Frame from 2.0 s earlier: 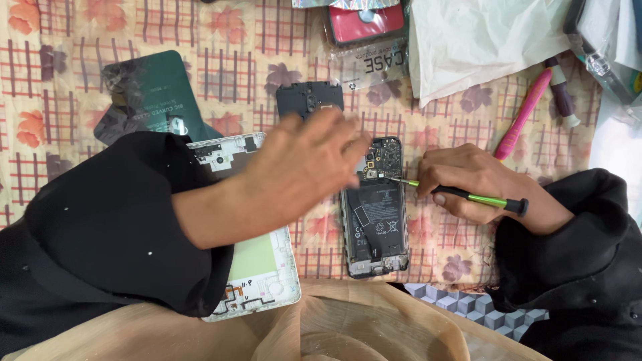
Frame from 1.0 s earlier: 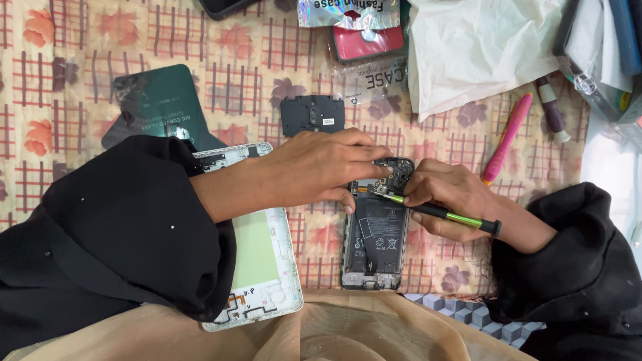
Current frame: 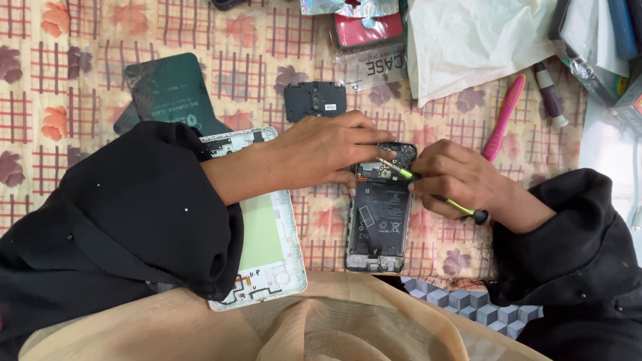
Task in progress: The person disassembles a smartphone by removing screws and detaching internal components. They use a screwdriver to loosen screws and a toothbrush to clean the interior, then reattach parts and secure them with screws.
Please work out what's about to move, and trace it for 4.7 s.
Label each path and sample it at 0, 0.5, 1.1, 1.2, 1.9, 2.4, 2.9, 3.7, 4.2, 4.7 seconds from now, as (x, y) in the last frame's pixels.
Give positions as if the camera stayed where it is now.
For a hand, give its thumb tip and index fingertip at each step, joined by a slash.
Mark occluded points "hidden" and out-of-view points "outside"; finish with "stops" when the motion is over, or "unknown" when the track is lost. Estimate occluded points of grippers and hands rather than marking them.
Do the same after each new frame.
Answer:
green and black precision screwdriver: (426, 188) (435, 169) (433, 169) (434, 172) (421, 171) (462, 163) (540, 103) (471, 85) stops
pink and yellow toothbrush: (498, 135) (498, 135) (498, 135) (498, 135) (498, 135) (498, 135) (498, 135) (506, 143) (451, 161) (454, 141)
small phone motherboard: (386, 163) (392, 165) (389, 164) (388, 164) (387, 162) (396, 157) (475, 100) stops
left hand: (351, 186)/(390, 156) (358, 189)/(384, 145) (374, 191)/(379, 151) (375, 193)/(382, 145) (379, 192)/(392, 97) (376, 192)/(389, 134) (374, 189)/(387, 140) (384, 184)/(408, 176) (381, 257)/(399, 228) (382, 255)/(395, 226)
right hand: (413, 188)/(415, 180) (404, 182)/(407, 155) (416, 161)/(408, 157) (418, 163)/(410, 154) (402, 172)/(410, 148) (418, 161)/(447, 136) (524, 90)/(536, 69) (520, 132)/(518, 113) (472, 160)/(459, 149) (472, 152)/(467, 139)

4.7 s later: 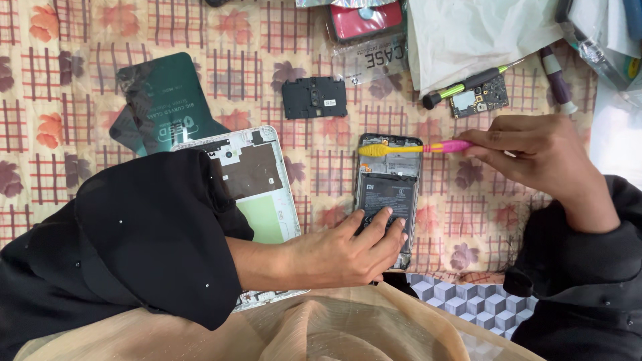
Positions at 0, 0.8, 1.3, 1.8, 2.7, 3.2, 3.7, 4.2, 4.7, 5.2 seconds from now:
pink and yellow toothbrush: (453, 146) (458, 142) (476, 143) (446, 163) (480, 140) (473, 156) (502, 162) (454, 171) (461, 155) (461, 148)
right hand: (473, 152)/(469, 138) (473, 153)/(469, 140) (480, 143)/(480, 135) (471, 167)/(464, 154) (501, 148)/(499, 148) (504, 166)/(497, 156) (515, 172)/(507, 165) (482, 178)/(469, 164) (479, 166)/(476, 155) (485, 156)/(485, 143)

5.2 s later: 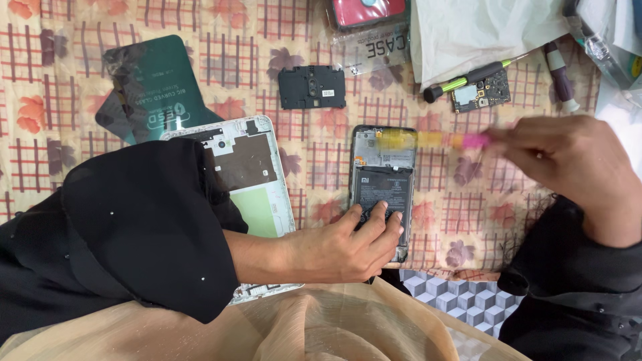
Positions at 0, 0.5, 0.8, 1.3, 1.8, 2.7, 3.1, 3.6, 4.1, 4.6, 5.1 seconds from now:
pink and yellow toothbrush: (473, 141) (487, 140) (498, 138) (461, 144) (466, 139) (493, 152) (510, 144) (510, 148) (492, 151) (468, 144) (461, 173)
left hand: (378, 249)/(386, 224) (379, 249)/(387, 223) (379, 252)/(388, 225) (376, 252)/(388, 231) (381, 264)/(388, 227) (384, 276)/(392, 228) (385, 272)/(389, 231) (385, 268)/(390, 231) (384, 270)/(390, 228) (381, 255)/(390, 228) (385, 272)/(387, 229)
right hand: (491, 151)/(491, 138) (499, 147)/(503, 136) (506, 146)/(507, 132) (471, 152)/(474, 141) (477, 150)/(479, 136) (514, 159)/(510, 150) (522, 156)/(518, 155) (516, 157)/(516, 149) (509, 159)/(506, 151) (485, 154)/(484, 142) (471, 179)/(467, 168)

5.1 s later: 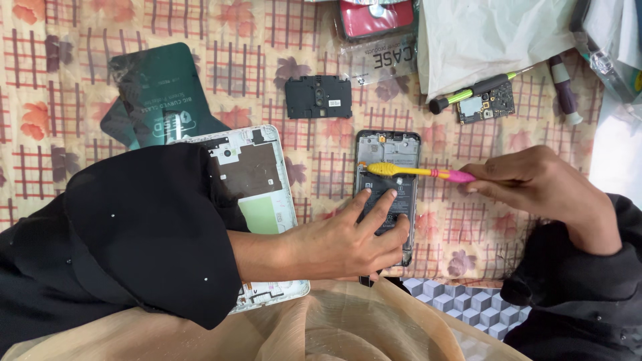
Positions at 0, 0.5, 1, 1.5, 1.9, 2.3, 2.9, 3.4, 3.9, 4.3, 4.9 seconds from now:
pink and yellow toothbrush: (460, 176) (466, 155) (460, 160) (488, 160) (481, 146) (464, 159) (498, 162) (560, 173) (553, 175) stops
small phone motherboard: (485, 102) (485, 102) (485, 102) (485, 102) (485, 102) (485, 102) (485, 102) (485, 102) (485, 102) (482, 112) (440, 170)
right hand: (470, 182)/(467, 172) (484, 166)/(479, 159) (460, 170)/(461, 149) (498, 164)/(494, 155) (479, 158)/(481, 147) (469, 175)/(468, 160) (503, 163)/(501, 155) (560, 166)/(557, 150) (507, 123)/(512, 113) (483, 132)/(495, 99) (445, 189)/(432, 144)

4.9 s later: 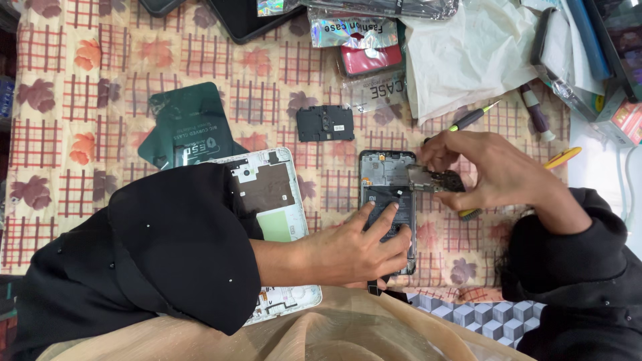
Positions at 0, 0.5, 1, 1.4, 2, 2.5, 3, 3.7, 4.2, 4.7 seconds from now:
small phone motherboard: (434, 180) (391, 173) (388, 169) stops
right hand: (441, 198)/(426, 158) (395, 200)/(385, 171) (394, 196)/(381, 171) (408, 186)/(381, 176) (409, 201)/(398, 188) (406, 189)/(403, 181) (406, 189)/(401, 182) (411, 191)/(406, 182) (409, 187)/(403, 179) (427, 199)/(407, 183)

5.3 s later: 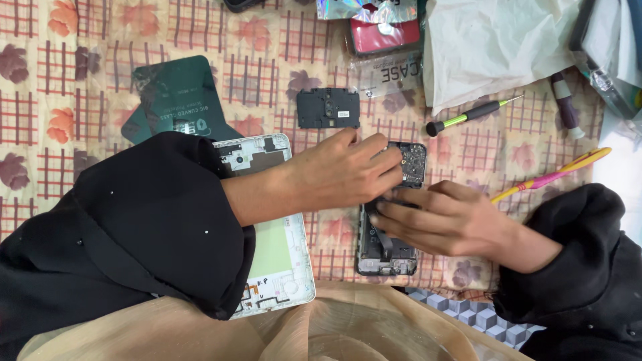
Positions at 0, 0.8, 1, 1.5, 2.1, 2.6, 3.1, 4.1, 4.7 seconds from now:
green and black precision screwdriver: (475, 112) (475, 112) (475, 112) (475, 112) (475, 112) (475, 112) (475, 112) (480, 111) (511, 154)
pink and yellow toothbrush: (547, 179) (547, 179) (547, 179) (547, 179) (547, 179) (587, 149) (543, 142) (611, 134) (611, 134)
black plastic motherboard cover: (328, 108) (328, 108) (328, 108) (328, 108) (335, 105) (402, 158) stops
left hand: (381, 174)/(374, 166) (360, 169)/(339, 170) (362, 163)/(341, 167) (353, 171)/(358, 170) (314, 125)/(325, 68) (392, 190)/(391, 133) (383, 184)/(395, 145) (387, 177)/(399, 147) (388, 178)/(406, 145)
right hand: (399, 224)/(387, 214) (394, 214)/(387, 205) (394, 211)/(386, 200) (410, 194)/(390, 175) (407, 184)/(408, 168) (487, 181)/(477, 166) (601, 155)/(625, 126) (497, 104)/(484, 96) (479, 148)/(594, 141)

